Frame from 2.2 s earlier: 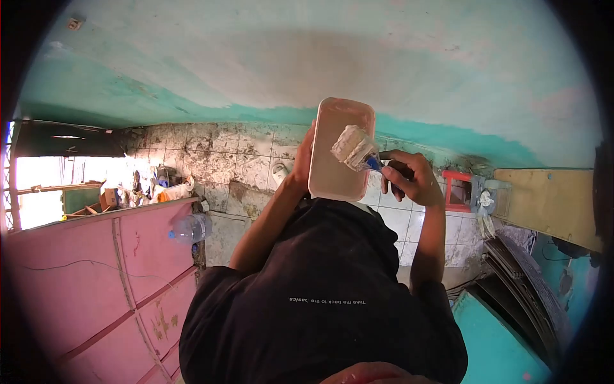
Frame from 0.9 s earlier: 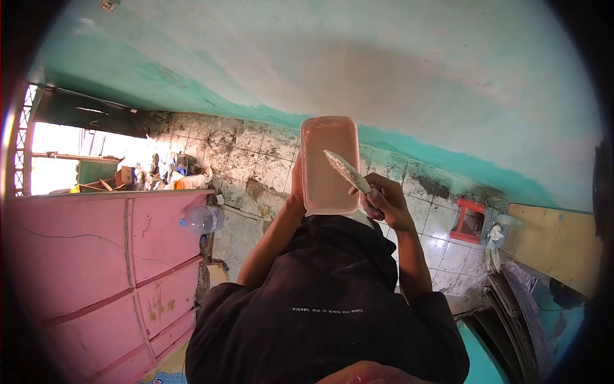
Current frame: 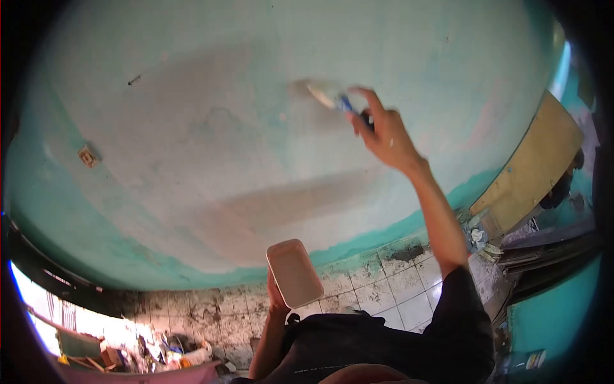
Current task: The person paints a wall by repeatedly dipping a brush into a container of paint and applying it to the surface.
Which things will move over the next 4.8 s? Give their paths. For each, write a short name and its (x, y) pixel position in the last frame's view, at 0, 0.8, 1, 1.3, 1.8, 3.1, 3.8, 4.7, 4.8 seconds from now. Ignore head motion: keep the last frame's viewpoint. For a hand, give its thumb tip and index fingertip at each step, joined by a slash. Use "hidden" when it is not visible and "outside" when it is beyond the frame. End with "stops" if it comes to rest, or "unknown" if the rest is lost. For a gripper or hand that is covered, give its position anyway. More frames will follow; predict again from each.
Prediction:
pink rectangular paint container: (295, 274) (274, 286) (277, 286) (267, 286) (272, 274) (255, 279) (255, 276) (271, 290) (274, 291)
blue-handled paintbrush: (341, 103) (339, 51) outside (335, 145) hidden (341, 175) (327, 209) (328, 209) (330, 191)
left hand: (275, 261)/(296, 251) (251, 272)/(275, 268) (254, 272)/(276, 269) (247, 275)/(265, 272) (247, 262)/(271, 258) (232, 270)/(251, 265) (237, 271)/(252, 265) (250, 289)/(265, 277) (253, 291)/(269, 279)
right hand: (353, 115)/(357, 104) (352, 63)/(353, 57) outside (345, 146)/(346, 143) outside (344, 177)/(347, 174) (330, 213)/(331, 205) (330, 217)/(330, 208) (330, 202)/(331, 191)

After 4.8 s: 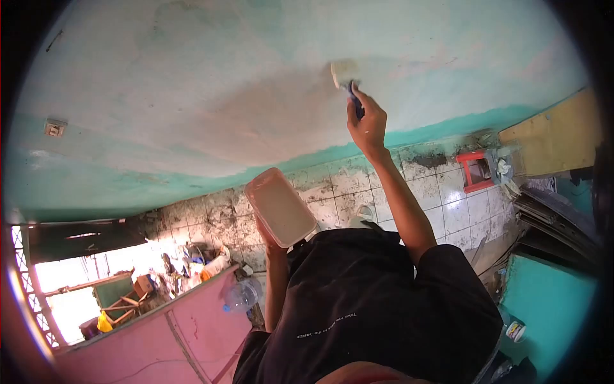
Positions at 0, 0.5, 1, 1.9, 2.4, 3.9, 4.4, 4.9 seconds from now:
pink rectangular paint container: (280, 207) (285, 216) (274, 193) (255, 183) (276, 185) (261, 187) (261, 173) (253, 178)
blue-handled paintbrush: (350, 87) (342, 115) (343, 122) (345, 122) (346, 106) (357, 135) outside outside
left hand: (257, 210)/(275, 193) (262, 224)/(282, 200) (250, 194)/(267, 179) (233, 184)/(254, 168) (255, 184)/(276, 168) (239, 185)/(257, 169) (236, 166)/(256, 156) unknown
right hand: (350, 102)/(351, 88) (343, 120)/(343, 111) (341, 127)/(344, 120) (348, 127)/(350, 120) (342, 104)/(344, 113) (351, 143)/(357, 141) (390, 2)/outside unknown

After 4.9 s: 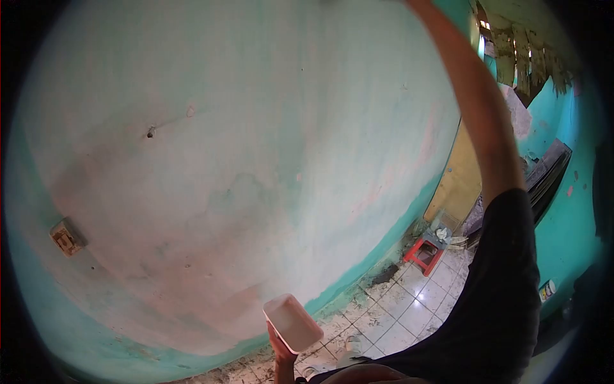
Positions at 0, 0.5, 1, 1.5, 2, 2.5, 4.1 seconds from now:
pink rectangular paint container: (288, 324) (284, 328) (298, 315) (311, 303) (342, 286) (368, 277) (363, 297)
blue-handled paintbrush: (341, 143) (343, 107) (340, 175) (337, 226) (371, 273) (387, 269) (392, 277)

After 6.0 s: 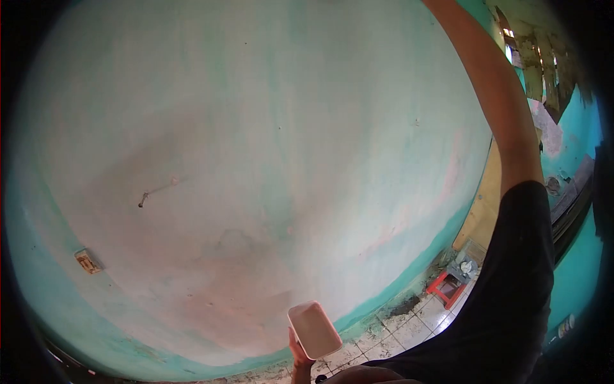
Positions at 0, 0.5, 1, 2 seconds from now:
pink rectangular paint container: hidden hidden (301, 331) (314, 332)
blue-handled paintbrush: hidden hidden (343, 15) (351, 49)

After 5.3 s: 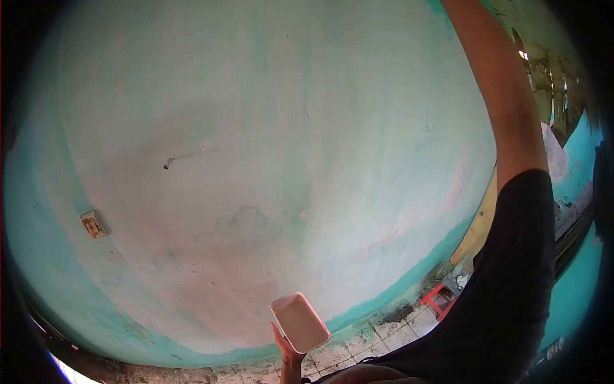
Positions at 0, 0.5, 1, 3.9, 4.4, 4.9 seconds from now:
pink rectangular paint container: hidden (292, 319) (310, 313) (321, 317) (317, 315) (316, 304)
blue-handled paintbrush: hidden (371, 113) hidden hidden (378, 72) (377, 25)

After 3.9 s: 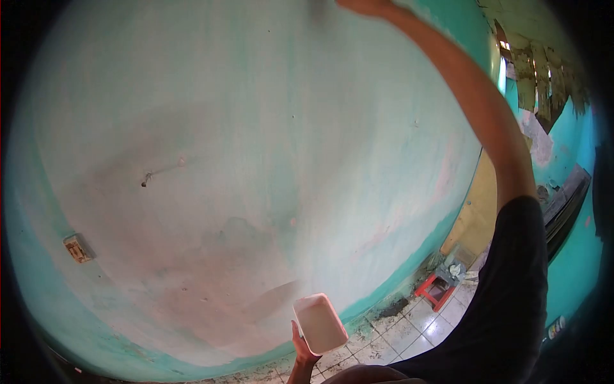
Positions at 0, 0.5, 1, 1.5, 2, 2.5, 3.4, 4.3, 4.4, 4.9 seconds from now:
pink rectangular paint container: (320, 324) (317, 321) (314, 310) (323, 318) (316, 335) (308, 352) (305, 354) (384, 316) (384, 316) (371, 326)
blue-handled paintbrush: hidden (367, 68) (365, 18) (392, 37) (376, 163) (355, 246) (347, 307) (397, 315) (401, 311) (396, 309)
left hand: (290, 323)/(316, 315) (287, 320)/(312, 311) (286, 313)/(307, 300) (293, 320)/(315, 307) unknown
right hand: (338, 9)/(337, 3) (382, 71)/(377, 69) (373, 28)/(368, 21) (407, 53)/(395, 38) unknown

